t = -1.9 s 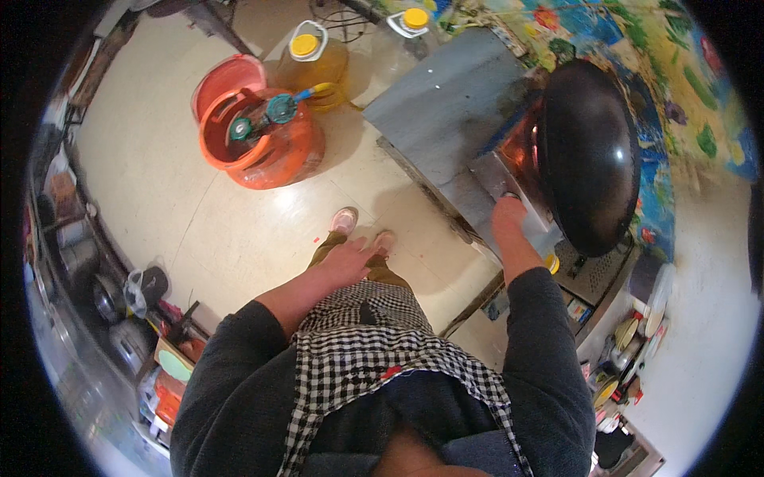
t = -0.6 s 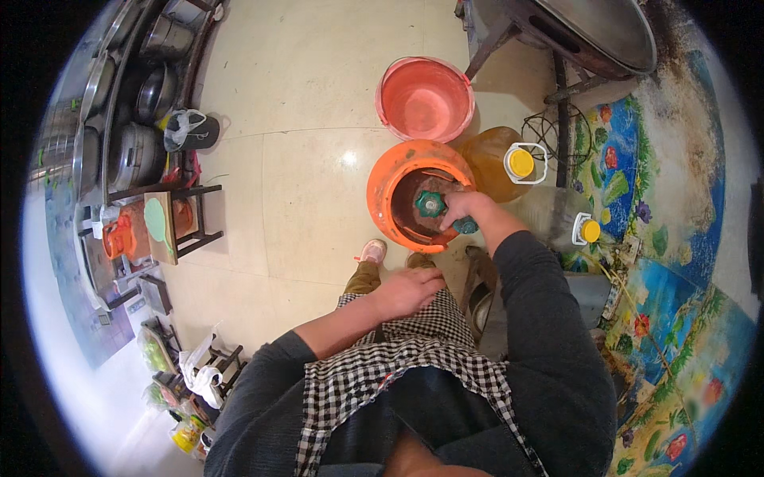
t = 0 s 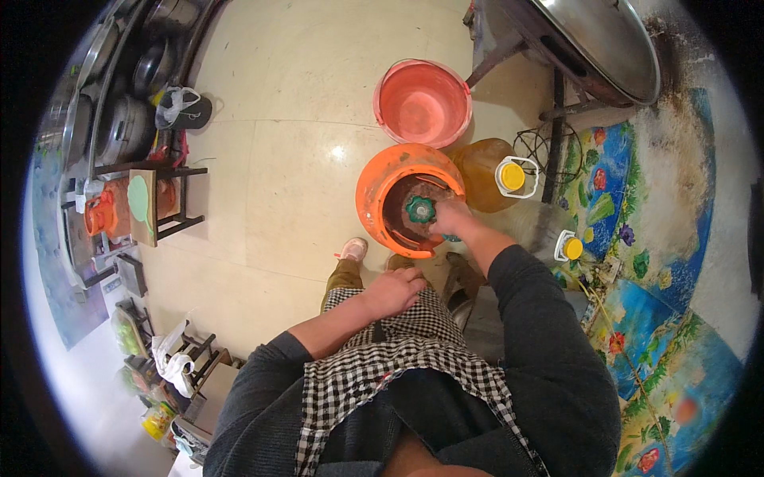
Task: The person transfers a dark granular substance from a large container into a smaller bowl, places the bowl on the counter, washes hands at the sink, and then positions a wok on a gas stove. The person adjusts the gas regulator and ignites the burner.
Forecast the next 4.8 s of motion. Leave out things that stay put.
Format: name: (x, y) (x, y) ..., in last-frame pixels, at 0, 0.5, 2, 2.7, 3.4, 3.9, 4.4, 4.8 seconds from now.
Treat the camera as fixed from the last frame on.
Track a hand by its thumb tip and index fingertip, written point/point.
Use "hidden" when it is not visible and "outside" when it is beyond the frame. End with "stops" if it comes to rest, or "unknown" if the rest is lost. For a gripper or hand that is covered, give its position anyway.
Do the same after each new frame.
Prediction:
left hand: (415, 299)/(424, 283) (405, 303)/(414, 288) (372, 423)/(385, 415) (311, 299)/(320, 293) (314, 123)/(316, 124) (349, 25)/(354, 29) (348, 11)/(353, 14) (343, 9)/(349, 12)
right hand: (433, 231)/(442, 217) (437, 230)/(446, 215) (367, 436)/(377, 431) (352, 356)/(364, 347) (381, 207)/(384, 204) (391, 190)/(395, 200) stops

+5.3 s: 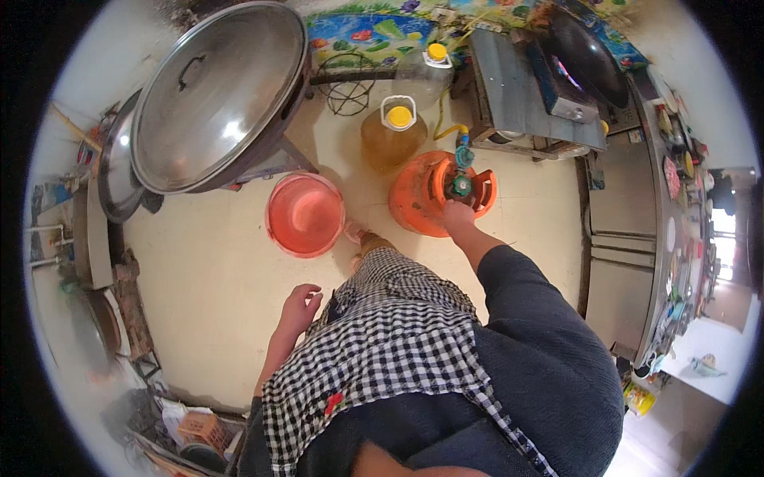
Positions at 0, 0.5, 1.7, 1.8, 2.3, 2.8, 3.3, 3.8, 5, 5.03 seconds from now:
large jug of yellow cooking oil: (394, 136) (394, 136) (389, 130) (388, 131) (365, 158) (360, 234) (444, 312) (521, 289) (525, 202) (524, 201)
left hand: (320, 297)/(317, 291) (316, 271)/(314, 263) (309, 245)/(308, 246) (311, 242)/(310, 243) (285, 207)/(290, 208) (384, 235)/(385, 253) (462, 321)/(459, 329) (541, 297)/(540, 302) (533, 204)/(536, 207) (532, 206)/(534, 209)
right hand: (448, 212)/(451, 210) (451, 216)/(452, 215) (407, 109)/(402, 116) (405, 117)/(401, 123) (385, 144)/(386, 151) (381, 241)/(374, 250) (449, 324)/(438, 324) (534, 301)/(525, 304) (536, 219)/(533, 218) (538, 219)/(535, 218)

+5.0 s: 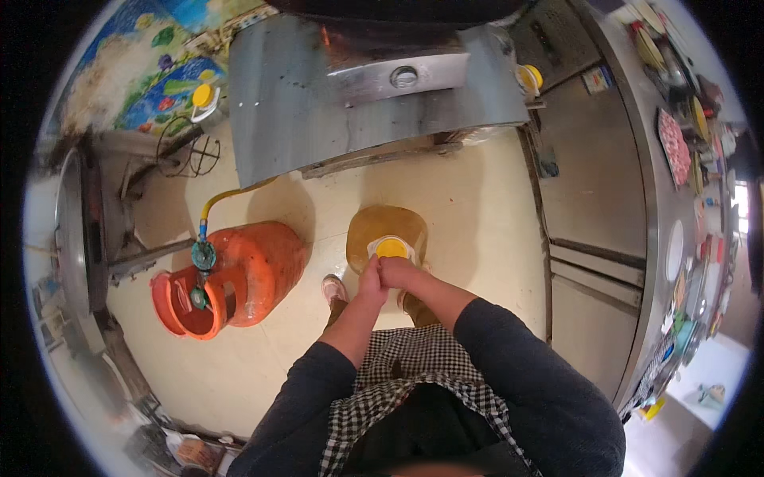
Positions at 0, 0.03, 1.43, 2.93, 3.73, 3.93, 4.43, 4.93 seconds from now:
yellow gas hose: (229, 193) (229, 193) (229, 193) (349, 32) (402, 4) (382, 6) outside outside
left hand: (374, 254)/(387, 253) (373, 257)/(384, 257) (422, 214)/(420, 223) (517, 252)/(508, 262) (524, 220)/(517, 231) (526, 221)/(519, 232) (525, 226)/(520, 238) (500, 225)/(494, 231)
right hand: (378, 278)/(381, 273) (379, 278)/(382, 273) (542, 138)/(536, 140) (400, 0)/outside outside outside outside (495, 48)/(489, 39)

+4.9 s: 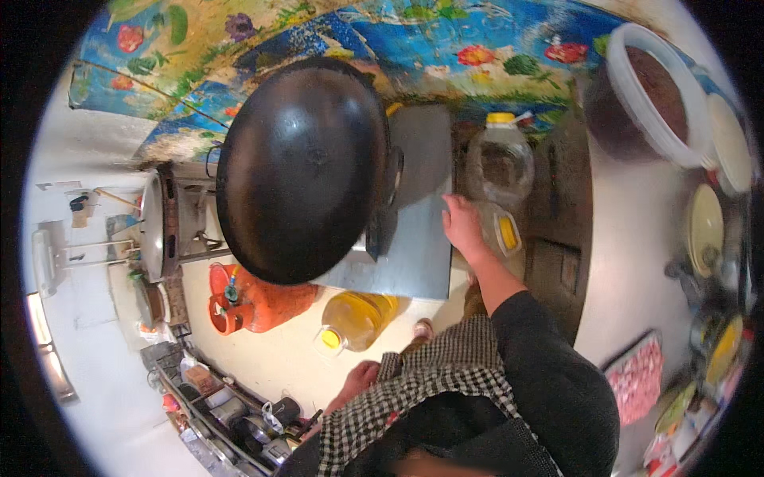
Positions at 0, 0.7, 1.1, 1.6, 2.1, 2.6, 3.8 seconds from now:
left hand: (374, 368)/(376, 367) (377, 373)/(384, 368) (439, 435)/(445, 422) outside/(456, 467) outside outside outside
right hand: (445, 210)/(445, 195) (447, 434)/(455, 422) (470, 476)/(480, 468) outside outside outside outside

